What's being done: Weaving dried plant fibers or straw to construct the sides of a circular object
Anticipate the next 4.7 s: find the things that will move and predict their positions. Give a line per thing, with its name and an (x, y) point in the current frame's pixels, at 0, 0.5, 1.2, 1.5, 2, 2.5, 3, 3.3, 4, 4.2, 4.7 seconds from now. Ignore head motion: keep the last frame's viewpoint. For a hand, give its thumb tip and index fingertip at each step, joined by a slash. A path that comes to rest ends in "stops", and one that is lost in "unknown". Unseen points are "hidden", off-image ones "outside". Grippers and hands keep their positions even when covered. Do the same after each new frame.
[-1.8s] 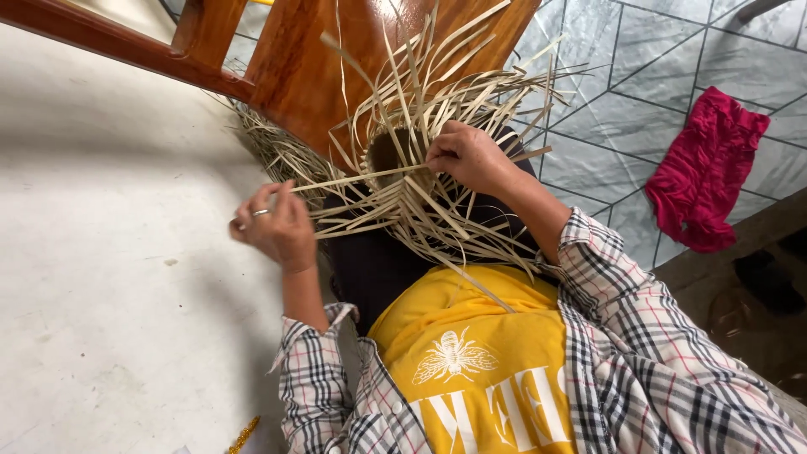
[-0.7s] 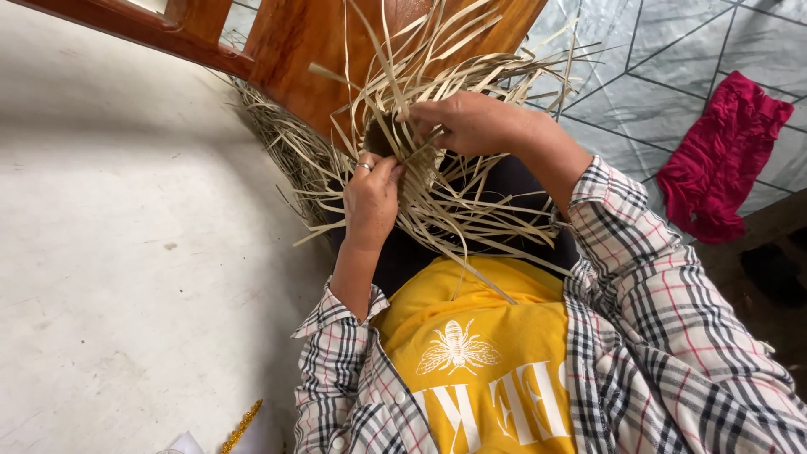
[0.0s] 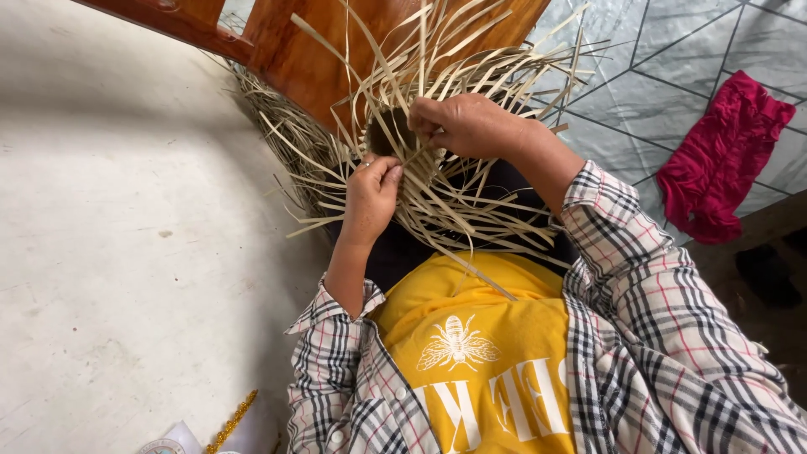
left hand: (397, 165)/(402, 168) (398, 163)/(401, 170) (399, 167)/(406, 172) (399, 164)/(407, 167) (374, 165)/(384, 167) (400, 156)/(407, 160) (416, 165)/(416, 162) (420, 164)/(421, 164) (414, 156)/(411, 148) (414, 152)/(414, 149) (415, 155)/(414, 159)
right hand: (430, 146)/(422, 125) (408, 159)/(410, 157) (420, 186)/(418, 182) (426, 155)/(421, 158) (426, 177)/(428, 179) (422, 166)/(419, 169) (405, 150)/(400, 151) (414, 144)/(414, 137) (424, 174)/(425, 168) (432, 145)/(431, 142) (432, 177)/(432, 175)

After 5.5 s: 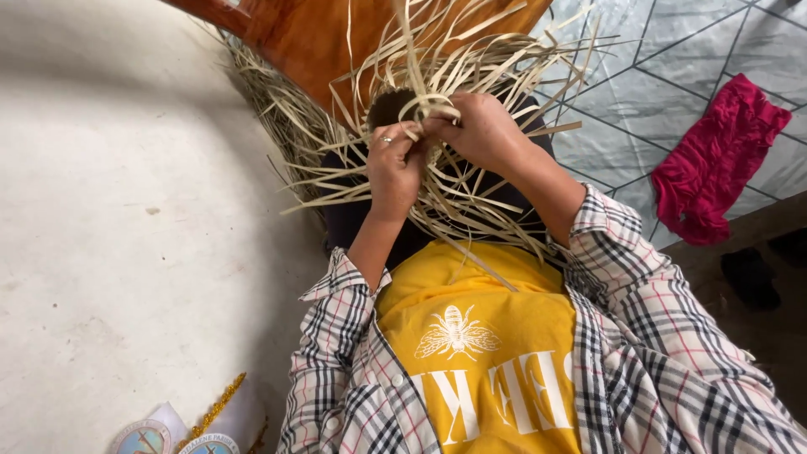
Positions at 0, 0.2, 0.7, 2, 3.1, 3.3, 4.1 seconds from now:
left hand: (428, 130)/(427, 140) (444, 141)/(434, 152) (441, 138)/(439, 135) (442, 138)/(444, 132) (424, 120)/(424, 118) (426, 122)/(418, 114) (421, 129)/(415, 118)
right hand: (433, 128)/(447, 129) (425, 118)/(427, 104) (452, 171)/(456, 167) (438, 122)/(445, 110) (464, 130)/(473, 123) (434, 138)/(446, 132) (447, 143)/(445, 146)

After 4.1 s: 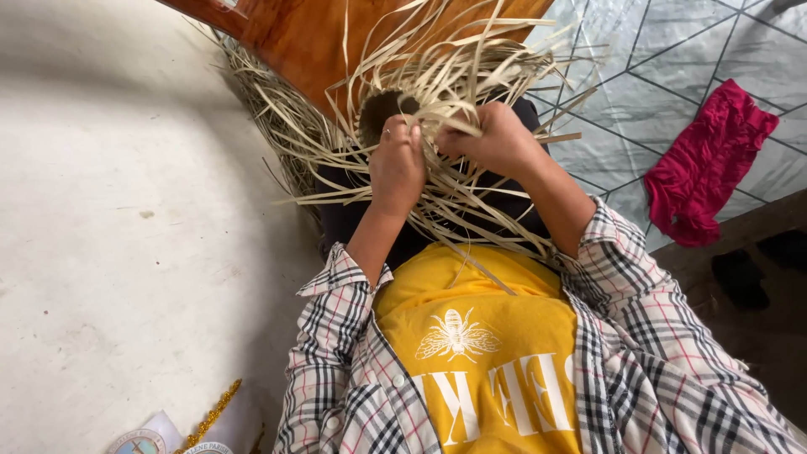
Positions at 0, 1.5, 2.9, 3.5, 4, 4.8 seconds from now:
partly woven straw basket: (402, 121) (405, 129) (413, 124) (412, 122) (405, 124) (394, 138)
left hand: (418, 131)/(412, 120) (443, 153)/(437, 146) (428, 132)/(428, 135) (407, 121)/(411, 123) (396, 148)/(402, 142) (368, 182)/(370, 175)
right hand: (444, 145)/(443, 148) (433, 125)/(457, 128) (517, 157)/(488, 159) (565, 79)/(572, 82) (450, 108)/(424, 73) (416, 119)/(382, 100)

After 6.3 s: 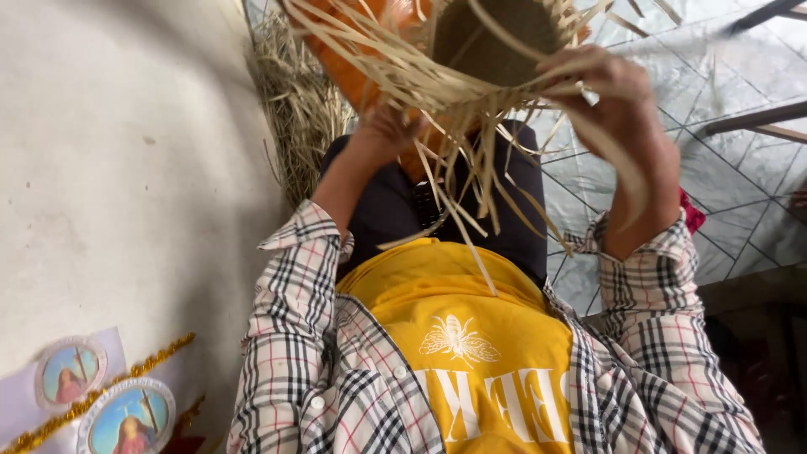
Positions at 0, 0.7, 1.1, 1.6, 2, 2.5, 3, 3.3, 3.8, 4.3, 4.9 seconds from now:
partly woven straw basket: (494, 44) (355, 164) (409, 111) (443, 108) (454, 113) (452, 122) (448, 117) (450, 115) (450, 117) (466, 115) (444, 108)
left hand: (418, 123)/(410, 111) (409, 98)/(409, 87) (395, 89)/(390, 81) (343, 158)/(355, 155) (457, 169)/(449, 151) (462, 149)/(460, 147) (474, 133)/(454, 131) (480, 137)/(472, 141) (470, 138)/(466, 144) (470, 147)/(459, 134) (462, 178)/(470, 172)
right hand: (549, 99)/(584, 78) (402, 191)/(389, 193) (451, 169)/(452, 176) (459, 166)/(448, 125) (456, 157)/(465, 110) (491, 49)/(502, 26) (487, 136)/(486, 130) (471, 134)/(480, 132) (465, 141)/(469, 138) (437, 204)/(421, 208) (454, 141)/(457, 135)

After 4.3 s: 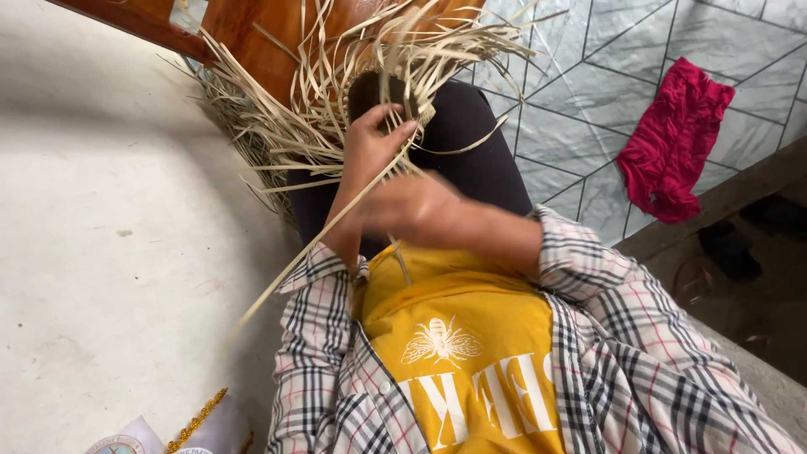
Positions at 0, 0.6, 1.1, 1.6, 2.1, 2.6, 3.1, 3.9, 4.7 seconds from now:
partly woven straw basket: (386, 106) (370, 103) (364, 102) (366, 107) (362, 98) (359, 102) (386, 116) (346, 99) (378, 133)
left hand: (411, 130)/(397, 120) (397, 175)/(404, 167) (376, 131)/(386, 137) (208, 157)/(207, 164) (384, 134)/(375, 127) (395, 132)/(381, 133) (403, 142)/(400, 144) (346, 112)/(347, 122) (398, 139)/(388, 174)
right hand: (376, 213)/(364, 220) (392, 132)/(393, 124) (392, 135)/(399, 131) (403, 131)/(397, 132) (427, 102)/(422, 95) (400, 101)/(386, 60) (406, 105)/(398, 98) (373, 164)/(382, 117) (472, 143)/(461, 131)

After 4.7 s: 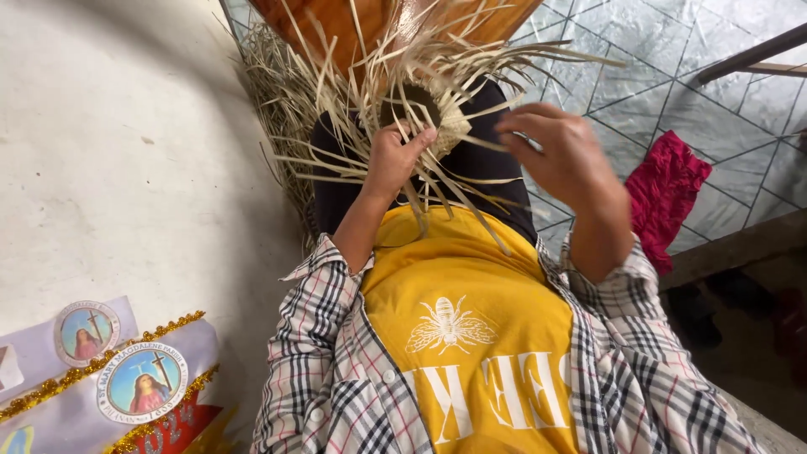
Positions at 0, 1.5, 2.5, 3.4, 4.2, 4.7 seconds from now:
partly woven straw basket: (421, 117) (413, 125) (419, 135) stops
left hand: (438, 125)/(420, 158) (409, 150)/(399, 155) (398, 173)/(396, 171) (418, 167)/(417, 163) (418, 173)/(425, 172) (415, 170)/(421, 165)
right hand: (503, 142)/(495, 129) (432, 141)/(425, 131) (443, 146)/(440, 142) (425, 141)/(430, 137) (436, 193)/(431, 190) (430, 181)/(448, 177)

